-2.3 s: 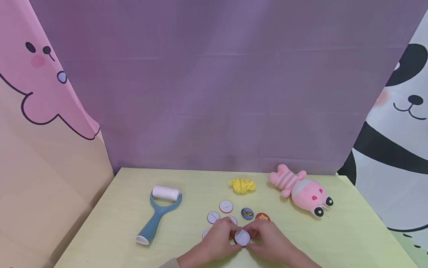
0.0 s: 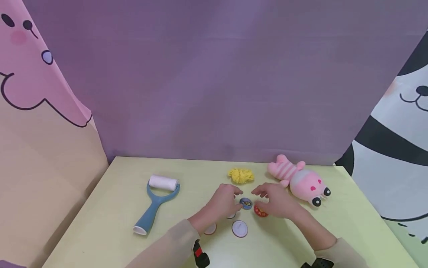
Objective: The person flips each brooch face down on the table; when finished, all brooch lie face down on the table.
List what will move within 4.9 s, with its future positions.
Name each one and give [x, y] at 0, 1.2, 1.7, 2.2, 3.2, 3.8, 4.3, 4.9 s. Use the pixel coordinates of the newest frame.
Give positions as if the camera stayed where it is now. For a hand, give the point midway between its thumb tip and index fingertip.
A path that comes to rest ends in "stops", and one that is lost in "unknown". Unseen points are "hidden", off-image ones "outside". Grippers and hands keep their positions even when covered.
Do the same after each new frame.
round blue brooch with white back: [245, 203] [245, 203] [246, 192] [247, 190] [246, 192] [245, 198] [244, 201] [244, 203]
left hand: [248, 198] [248, 199] [250, 186] [252, 188] [251, 192] [250, 196] [249, 198] [249, 200]
right hand: [261, 196] [256, 202] [256, 189] [257, 186] [255, 190] [254, 196] [253, 199] [252, 201]

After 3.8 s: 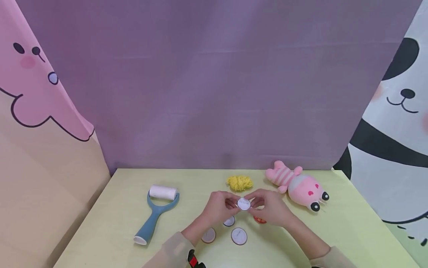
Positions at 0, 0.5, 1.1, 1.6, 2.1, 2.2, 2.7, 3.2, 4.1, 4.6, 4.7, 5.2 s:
round blue brooch with white back: [243, 204] [243, 207] [243, 209] stops
round red and yellow brooch with white back: [260, 219] [260, 219] [260, 219] [260, 219] [260, 219] [260, 219] [260, 219] [260, 217] [257, 213] [256, 208] [256, 207] [258, 203]
left hand: [249, 202] [248, 205] [248, 207] [249, 209] [248, 211] [248, 210] [257, 212] [264, 214] [262, 209] [260, 204] [260, 203] [262, 199]
right hand: [253, 202] [252, 205] [251, 207] [251, 209] [250, 210] [251, 209] [264, 210] [268, 213] [265, 210] [265, 205] [265, 205] [267, 202]

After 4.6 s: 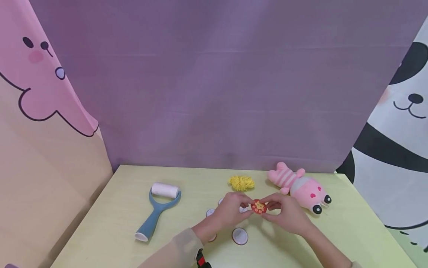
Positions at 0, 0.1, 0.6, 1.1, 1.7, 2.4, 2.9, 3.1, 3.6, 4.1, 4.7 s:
round red and yellow brooch with white back: [259, 207] [259, 206] [261, 202] [262, 197] [263, 194] [263, 193] [264, 194] [264, 195] [263, 197] [262, 203] [262, 211]
left hand: [262, 205] [262, 204] [264, 200] [264, 196] [265, 191] [262, 190] [265, 194] [266, 195] [265, 195] [266, 200] [265, 209]
right hand: [267, 206] [267, 205] [269, 203] [270, 200] [272, 197] [276, 195] [276, 190] [276, 191] [272, 197] [271, 203] [268, 210]

